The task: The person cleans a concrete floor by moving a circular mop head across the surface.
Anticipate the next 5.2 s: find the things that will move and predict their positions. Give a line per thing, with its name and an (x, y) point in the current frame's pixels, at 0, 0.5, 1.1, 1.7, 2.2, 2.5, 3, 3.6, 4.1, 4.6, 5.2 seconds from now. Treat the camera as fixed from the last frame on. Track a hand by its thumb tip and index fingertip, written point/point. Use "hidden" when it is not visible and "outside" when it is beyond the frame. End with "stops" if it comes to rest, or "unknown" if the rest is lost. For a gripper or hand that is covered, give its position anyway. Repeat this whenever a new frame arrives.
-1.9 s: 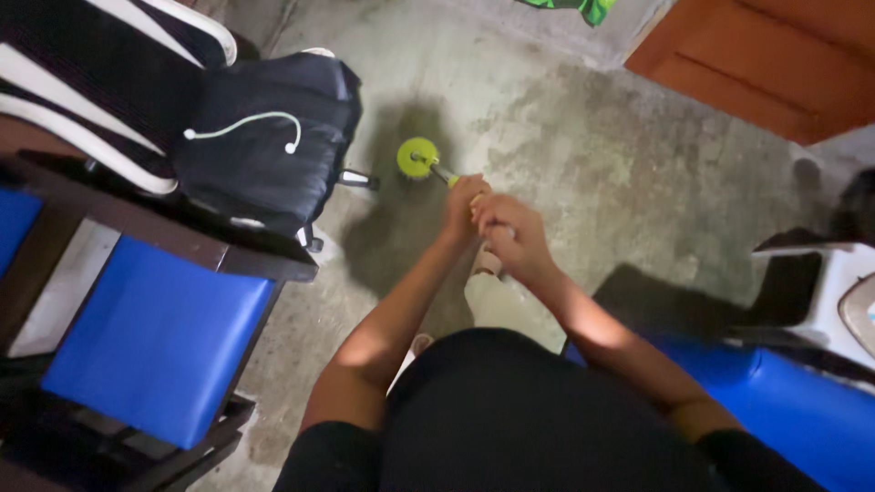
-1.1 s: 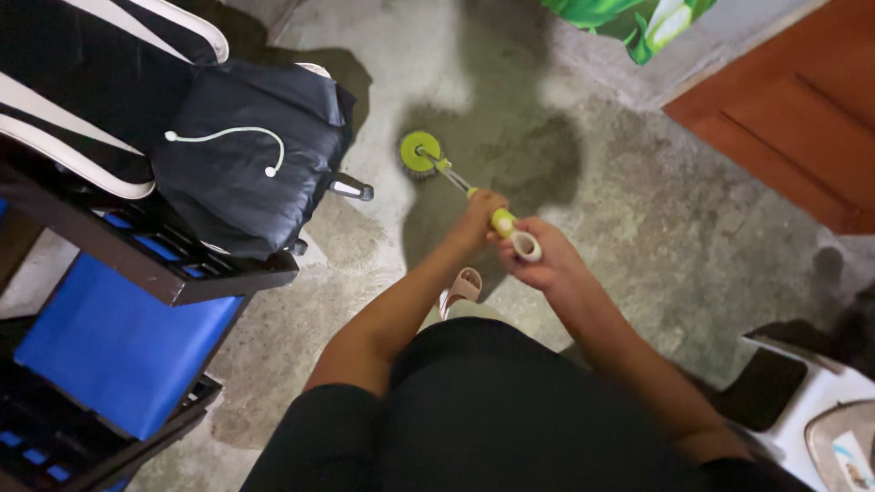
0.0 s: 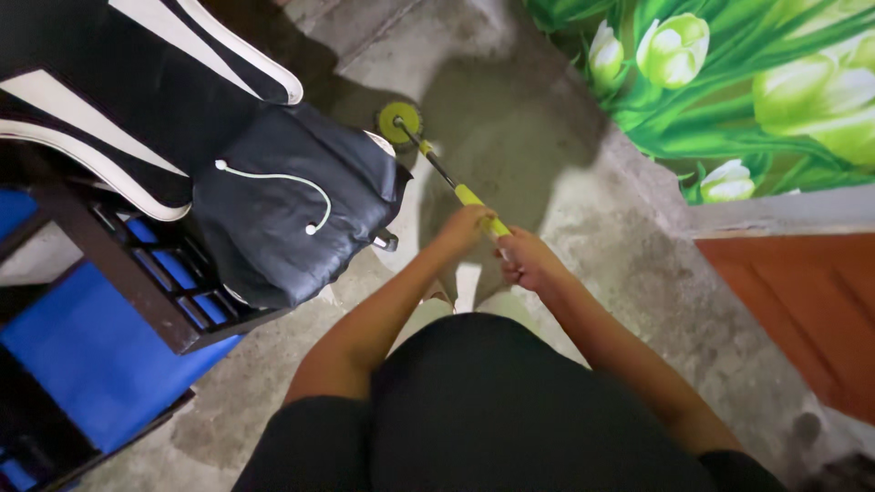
left hand: (480, 222)/(492, 214) (488, 172)/(495, 148) (564, 178)/(563, 183) (549, 150)/(541, 148) (562, 141)/(552, 133) (562, 149)/(559, 149) (581, 132)/(567, 127) (573, 152)/(580, 164) (574, 136)/(576, 145) (503, 46)/(517, 69) (521, 146)/(536, 90)
right hand: (501, 242)/(499, 236) (485, 151)/(483, 157) (560, 180)/(562, 186) (542, 143)/(536, 152) (537, 121)/(538, 128) (550, 123)/(545, 131) (561, 133)/(553, 141) (581, 169)/(581, 174) (581, 139)/(583, 143) (514, 60)/(513, 66) (537, 110)/(531, 114)

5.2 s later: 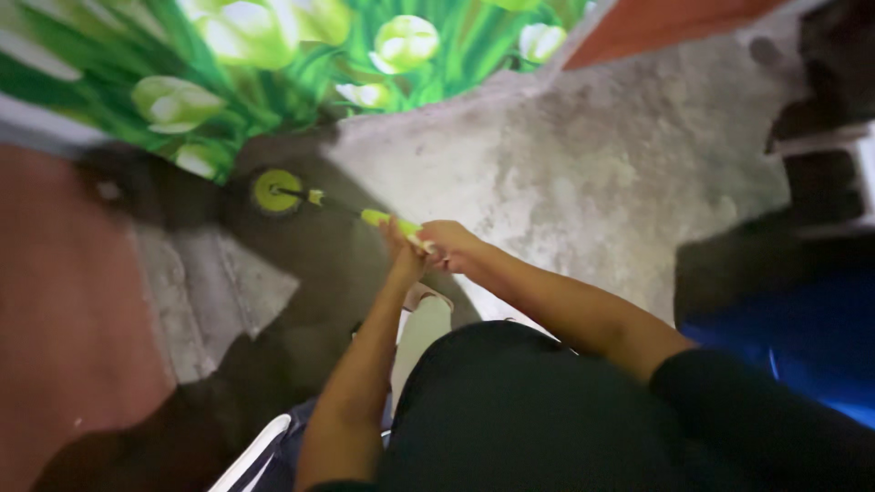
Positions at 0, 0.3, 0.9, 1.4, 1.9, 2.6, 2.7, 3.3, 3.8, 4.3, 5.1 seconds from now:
left hand: (436, 248)/(393, 216) (517, 262)/(494, 228) (629, 345)/(636, 332) (600, 277)/(596, 284) (591, 239)/(590, 243) (631, 348)/(632, 340) (615, 318)/(617, 310) (579, 321)/(589, 305) (688, 417)/(683, 406) (599, 345)/(601, 342) (576, 341)/(569, 334)
right hand: (419, 233)/(419, 240) (532, 260)/(527, 268) (648, 349)/(639, 355) (613, 297)/(604, 311) (586, 269)/(585, 277) (647, 371)/(638, 351) (632, 334)/(625, 326) (586, 324)/(583, 323) (702, 437)/(695, 428) (611, 376)/(611, 369) (584, 371)/(578, 360)

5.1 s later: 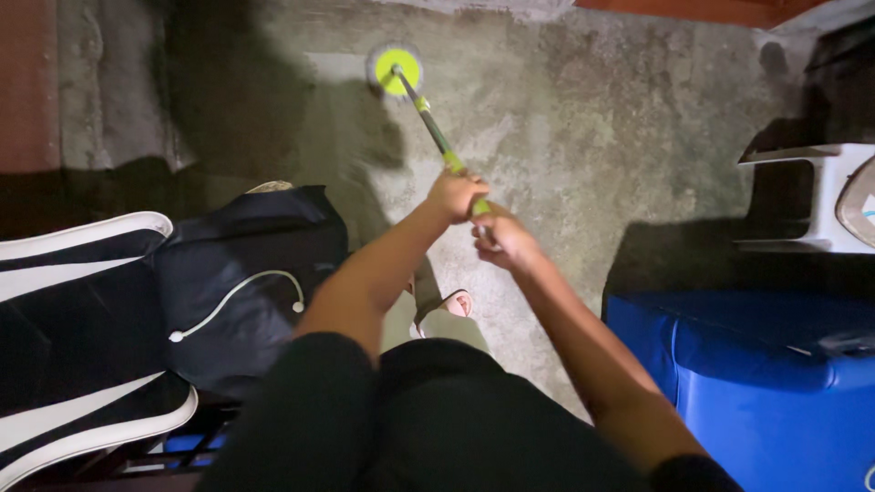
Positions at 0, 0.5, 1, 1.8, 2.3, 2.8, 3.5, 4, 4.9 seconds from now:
left hand: (482, 209)/(478, 199) (452, 258)/(458, 246) (391, 153)/(383, 152) (431, 208)/(426, 194) (435, 238)/(430, 214) (548, 293)/(559, 280) (530, 252)/(551, 244) (573, 312)/(584, 294) (639, 174)/(636, 173)
right hand: (474, 220)/(473, 211) (460, 275)/(452, 259) (391, 178)/(393, 182) (425, 217)/(428, 214) (443, 232)/(427, 223) (571, 315)/(559, 301) (550, 229)/(544, 236) (539, 271)/(528, 274) (599, 177)/(598, 175)

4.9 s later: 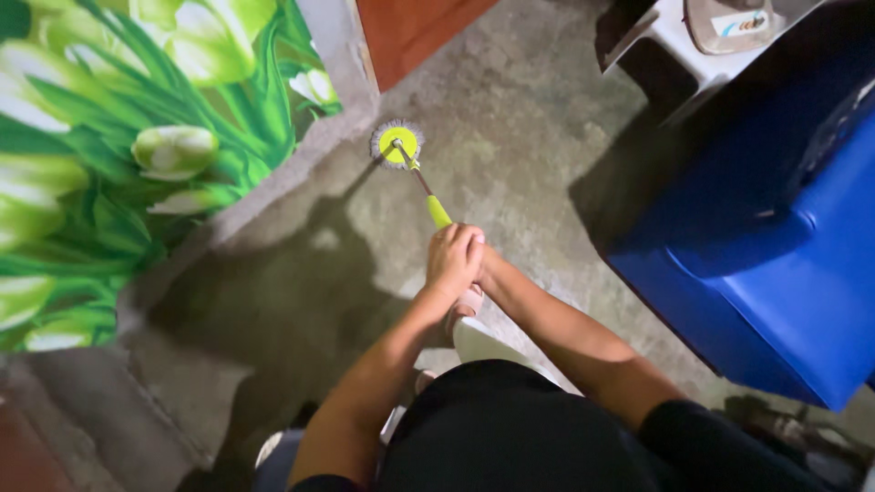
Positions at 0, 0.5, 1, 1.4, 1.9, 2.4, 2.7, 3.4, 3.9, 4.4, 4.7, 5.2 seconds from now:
left hand: (479, 239)/(478, 237) (479, 191)/(473, 185) (539, 207)/(515, 224) (480, 165)/(466, 149) (493, 181)/(487, 175) (493, 188)/(493, 202) (493, 175)/(493, 169) (481, 188)/(487, 168) (472, 191)/(476, 189) (479, 118)/(478, 107) (499, 61)/(499, 59) (537, 50)/(535, 71)
right hand: (472, 238)/(468, 240) (455, 199)/(448, 206) (523, 221)/(520, 226) (462, 136)/(458, 145) (485, 180)/(476, 180) (494, 190)/(486, 195) (487, 169)/(481, 174) (499, 169)/(486, 172) (468, 191)/(456, 190) (486, 118)/(480, 129) (508, 65)/(503, 75) (532, 83)/(525, 80)

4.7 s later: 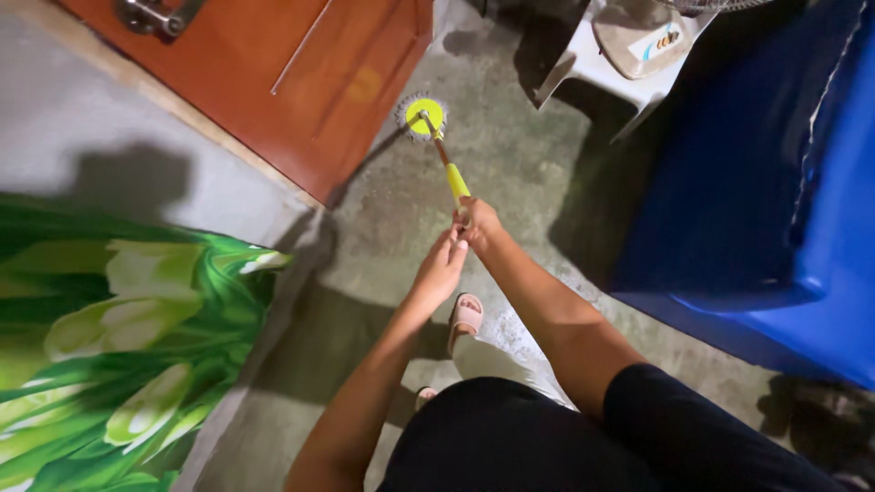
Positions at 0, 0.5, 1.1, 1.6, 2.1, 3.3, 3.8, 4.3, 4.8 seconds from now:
left hand: (462, 243)/(458, 229) (497, 219)/(500, 229) (453, 133)/(455, 139) (404, 57)/(410, 69) (449, 145)/(451, 158) (450, 133)/(462, 127) (480, 139)/(481, 137) (498, 183)/(493, 197) (521, 224)/(517, 235)
right hand: (461, 195)/(459, 202) (496, 225)/(489, 224) (453, 140)/(459, 136) (410, 72)/(414, 71) (457, 159)/(451, 160) (479, 144)/(461, 141) (481, 161)/(474, 157) (496, 191)/(487, 192) (522, 234)/(510, 236)

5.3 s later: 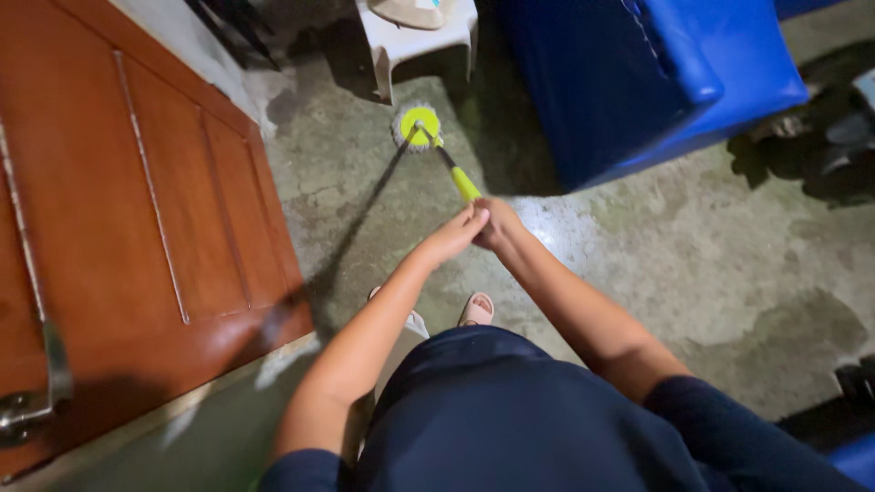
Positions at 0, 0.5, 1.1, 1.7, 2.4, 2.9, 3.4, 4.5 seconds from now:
left hand: (485, 214)/(489, 216) (518, 254)/(523, 251) (514, 203)/(511, 197) (575, 260)/(574, 266) (546, 219)/(565, 206) (532, 180)/(562, 150) (539, 190)/(568, 167) (551, 193)/(569, 173)
right hand: (475, 199)/(470, 204) (528, 249)/(520, 255) (500, 191)/(494, 199) (580, 253)/(573, 258) (574, 224)/(563, 226) (561, 172)/(553, 174) (568, 189)/(557, 189) (571, 182)/(558, 184)

